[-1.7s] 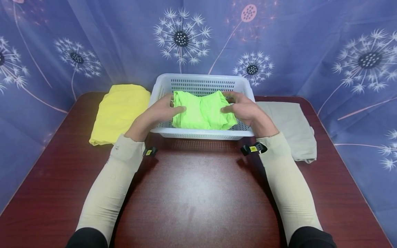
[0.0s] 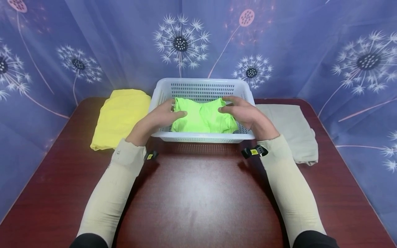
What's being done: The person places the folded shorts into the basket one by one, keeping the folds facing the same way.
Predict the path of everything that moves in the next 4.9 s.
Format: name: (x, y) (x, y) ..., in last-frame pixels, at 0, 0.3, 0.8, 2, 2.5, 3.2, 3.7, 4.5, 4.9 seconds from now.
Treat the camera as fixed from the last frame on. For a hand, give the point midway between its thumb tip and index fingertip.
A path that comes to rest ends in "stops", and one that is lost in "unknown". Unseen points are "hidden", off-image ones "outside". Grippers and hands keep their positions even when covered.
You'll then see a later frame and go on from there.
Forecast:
right hand: (223, 103) (223, 103) (224, 103) (228, 106) (233, 107) (246, 106) (257, 106) (274, 113) (273, 118)

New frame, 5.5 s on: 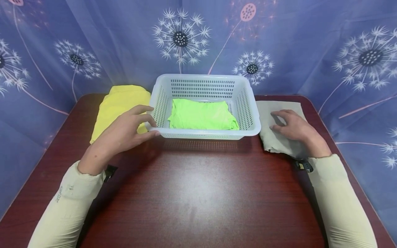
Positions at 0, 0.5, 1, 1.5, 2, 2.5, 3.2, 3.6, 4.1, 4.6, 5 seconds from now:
gray folded shorts: (286, 128) (286, 129) (285, 130) (284, 133) (284, 135) (283, 137) (283, 140) (282, 141) stops
right hand: (274, 119) (273, 120) (273, 121) (273, 123) (272, 126) (271, 127) (271, 130) (271, 132) (272, 135) (272, 137) (274, 140)

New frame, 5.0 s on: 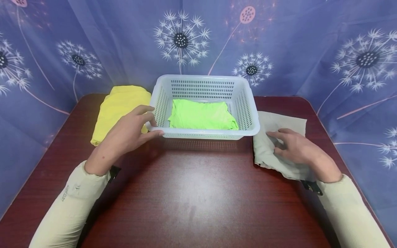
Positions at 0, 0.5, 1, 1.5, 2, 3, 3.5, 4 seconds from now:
gray folded shorts: (280, 143) (281, 144) (280, 147) (279, 152) (278, 156) (274, 162) stops
right hand: (273, 140) (274, 142) (272, 143) (270, 147) (270, 150) (270, 155) stops

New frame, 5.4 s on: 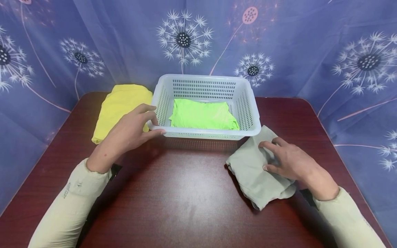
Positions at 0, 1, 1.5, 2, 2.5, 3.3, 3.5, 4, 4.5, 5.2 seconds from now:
gray folded shorts: (262, 169) (256, 170) (251, 171) (247, 171) (242, 172) (238, 173) (235, 173) (230, 172) (225, 172) (222, 172)
right hand: (264, 158) (258, 161) (256, 162) (253, 162) (249, 163) (244, 162) (242, 162) (237, 164) (232, 164) (229, 164)

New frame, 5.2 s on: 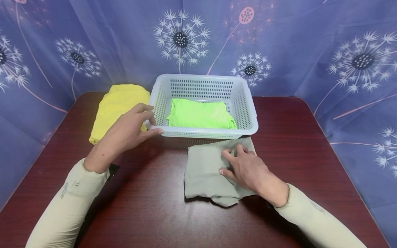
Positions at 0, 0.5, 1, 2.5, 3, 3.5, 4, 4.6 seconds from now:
gray folded shorts: (220, 171) (216, 170) (213, 170) (208, 171) (207, 171) (203, 171) stops
right hand: (227, 163) (224, 163) (222, 162) (216, 164) (215, 163) (211, 164) (212, 167) (213, 162)

